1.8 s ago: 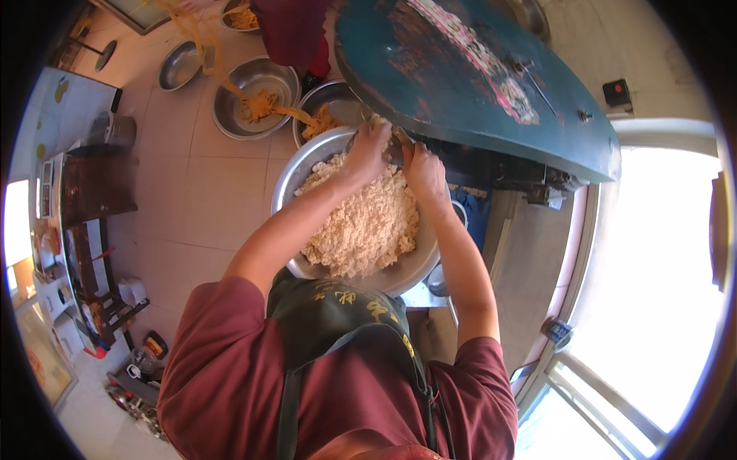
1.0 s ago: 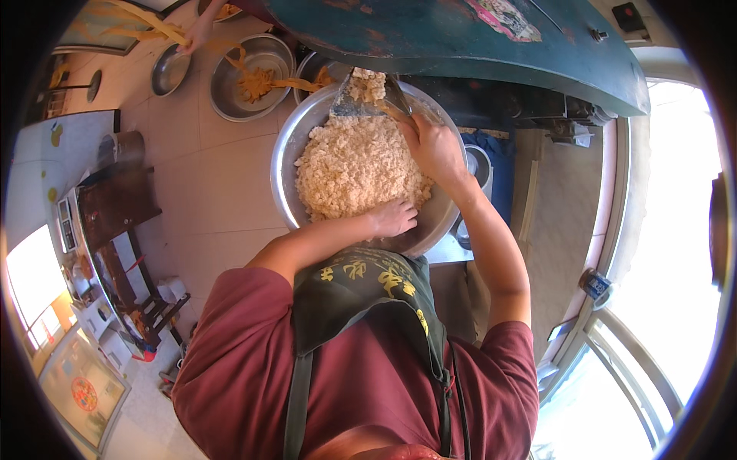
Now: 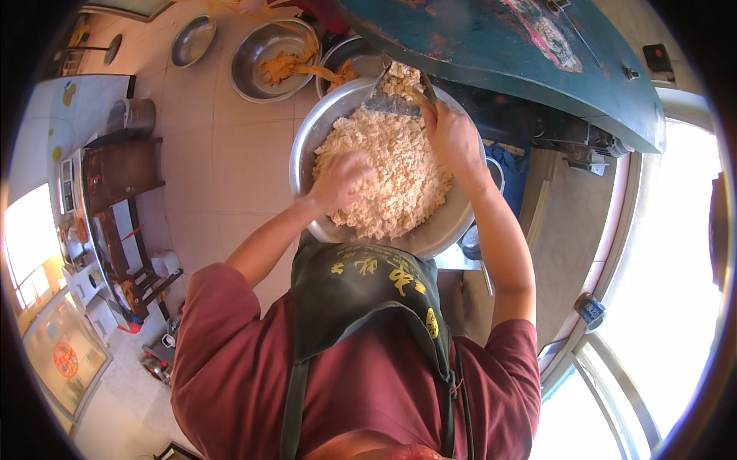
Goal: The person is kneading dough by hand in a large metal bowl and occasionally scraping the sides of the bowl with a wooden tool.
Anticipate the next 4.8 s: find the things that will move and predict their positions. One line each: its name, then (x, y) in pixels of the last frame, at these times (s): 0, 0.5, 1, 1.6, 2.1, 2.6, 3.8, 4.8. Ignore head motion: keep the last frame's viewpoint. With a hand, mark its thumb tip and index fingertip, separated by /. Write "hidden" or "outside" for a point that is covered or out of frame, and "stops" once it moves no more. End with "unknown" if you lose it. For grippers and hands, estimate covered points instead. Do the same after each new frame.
wooden stick: (420, 100) (414, 96) (416, 91) (409, 85) (414, 83) (414, 77) (416, 83) (432, 98)
left hand: (358, 193)/(371, 168) (342, 207)/(363, 180) (346, 195)/(357, 156) (383, 190)/(393, 164) (383, 179)/(387, 160) (393, 174)/(393, 154) (379, 172)/(387, 143) (404, 103)/(399, 70)
right hand: (423, 109)/(435, 113) (422, 107)/(434, 115) (422, 98)/(435, 108) (415, 95)/(428, 102) (412, 93)/(424, 91) (413, 82)/(427, 85) (421, 81)/(422, 59) (433, 98)/(443, 107)

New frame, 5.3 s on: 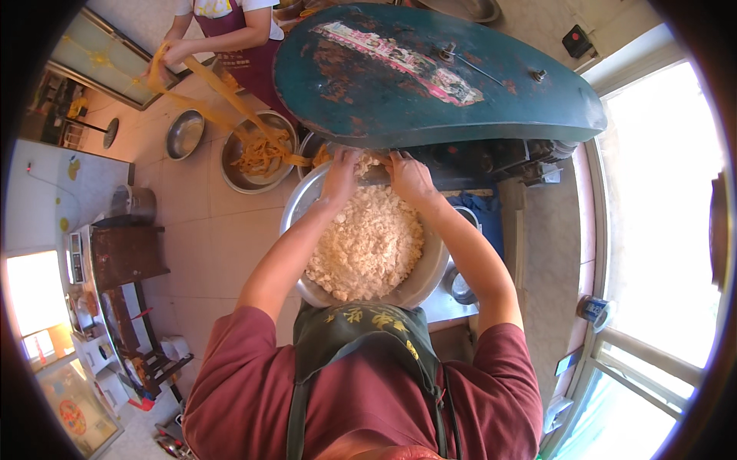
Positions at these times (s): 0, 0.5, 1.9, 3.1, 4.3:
wooden stick: (386, 160) (365, 161) (367, 169) (362, 152) (361, 155)
left hand: (351, 173)/(358, 155) (327, 224)/(329, 206) (350, 248)/(361, 233) (358, 239)/(353, 223) (348, 241)/(357, 231)
right hand: (392, 170)/(388, 157) (377, 168)/(378, 159) (372, 174)/(383, 176) (366, 162)/(379, 162) (364, 165)/(363, 151)

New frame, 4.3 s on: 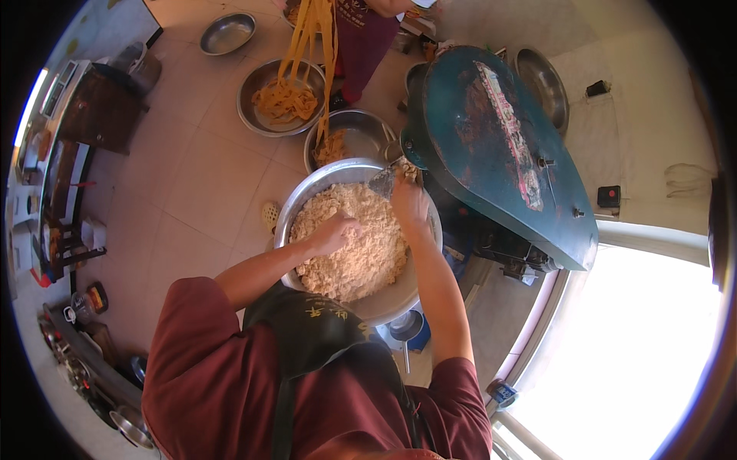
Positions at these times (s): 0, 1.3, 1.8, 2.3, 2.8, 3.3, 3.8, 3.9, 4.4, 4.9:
wooden stick: (401, 175) (415, 189) (416, 257) (407, 256) (410, 255) (401, 181) (406, 181) (412, 196) (416, 180) (396, 184)
left hand: (343, 240)/(357, 236) (391, 198)/(405, 183) (323, 239)/(337, 212) (328, 267)/(345, 255) (334, 242)/(348, 228) (333, 249)/(342, 233) (326, 245)/(336, 235) (327, 244)/(338, 234) (339, 245)/(351, 234) (336, 246)/(350, 235)
right hand: (399, 185)/(403, 172) (417, 191)/(422, 197) (418, 267)/(423, 263) (407, 268)/(414, 265) (408, 266)/(414, 263) (403, 184)/(407, 195) (409, 185)/(414, 196) (412, 194)/(418, 207) (415, 183)/(422, 190) (401, 190)/(408, 194)

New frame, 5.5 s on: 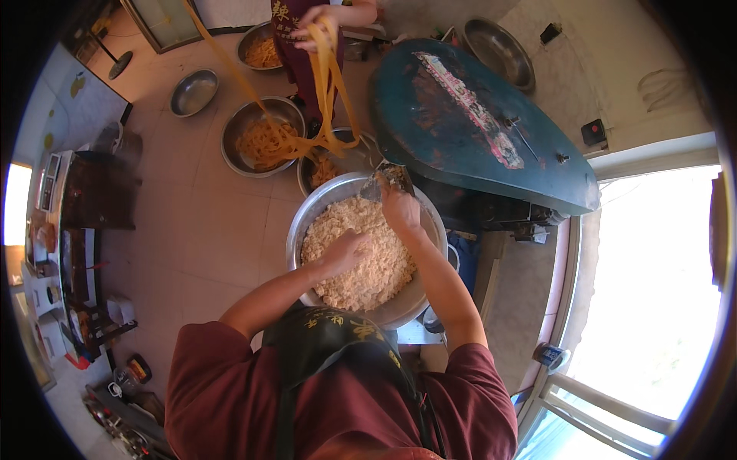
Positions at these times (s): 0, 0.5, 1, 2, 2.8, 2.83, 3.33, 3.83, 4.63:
wooden stick: (382, 181) (410, 194) (407, 194) (416, 251) (392, 185) (387, 185) (395, 175) (405, 176) (400, 183)
left hand: (364, 254)/(368, 243) (386, 189)/(400, 170) (366, 202)/(388, 186) (317, 283)/(324, 249) (336, 253)/(349, 232) (337, 254)/(351, 234) (336, 257)/(340, 239) (339, 249)/(338, 237) (354, 261)/(352, 257)
right hand: (385, 182)/(389, 179) (413, 197)/(417, 204) (406, 201)/(410, 206) (420, 265)/(424, 259) (394, 188)/(402, 196) (393, 190)/(401, 198) (395, 182)/(404, 188) (403, 178)/(412, 185) (402, 189)/(411, 192)

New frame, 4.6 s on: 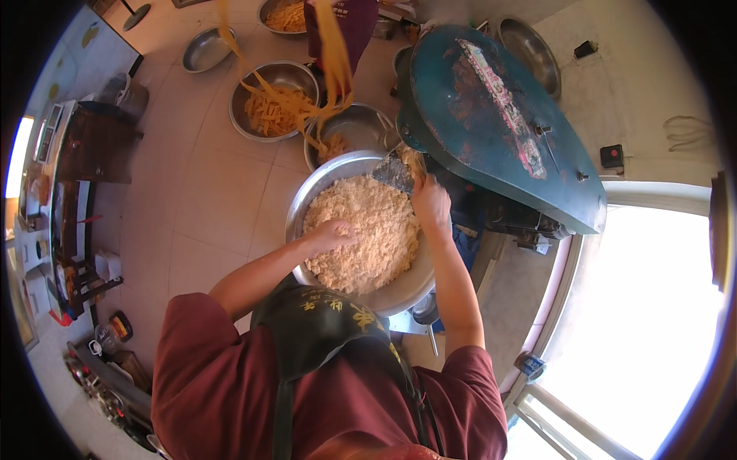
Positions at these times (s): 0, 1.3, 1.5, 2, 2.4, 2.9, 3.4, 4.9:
wooden stick: (417, 171) (427, 179) (433, 210) (422, 254) (416, 252) (420, 244) (418, 172) (417, 164)
left hand: (356, 243)/(355, 239) (397, 187)/(418, 177) (385, 212)/(403, 210) (362, 280)/(382, 265) (347, 263)/(362, 264) (358, 245)/(374, 240) (349, 250)/(365, 241) (361, 248)/(371, 240)
right hand: (418, 178)/(426, 182) (430, 189)/(434, 196) (436, 225)/(438, 225) (420, 268)/(426, 263) (414, 267)/(421, 262) (420, 257)/(427, 250) (419, 176)/(422, 188) (414, 168)/(423, 171)

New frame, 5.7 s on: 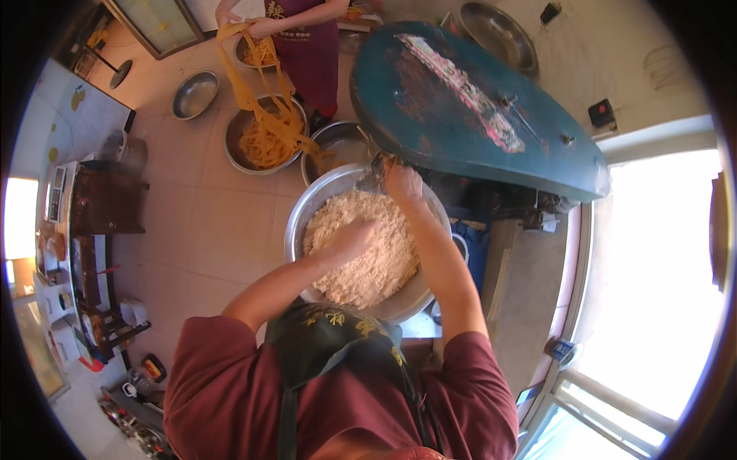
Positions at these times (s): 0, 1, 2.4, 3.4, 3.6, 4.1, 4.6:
wooden stick: (388, 164) (414, 248) (388, 177) (387, 169) (380, 176) (388, 166) (403, 177)
left hand: (369, 241)/(377, 223) (364, 307)/(373, 301) (374, 259)/(376, 236) (366, 254)/(365, 236) (366, 257)/(362, 237) (374, 246)/(373, 234) (377, 184)/(388, 169)
right hand: (383, 164)/(394, 169) (416, 264)/(423, 257) (388, 175)/(397, 180) (385, 177)/(398, 165) (379, 177)/(392, 169) (382, 174)/(395, 162) (407, 186)/(415, 178)

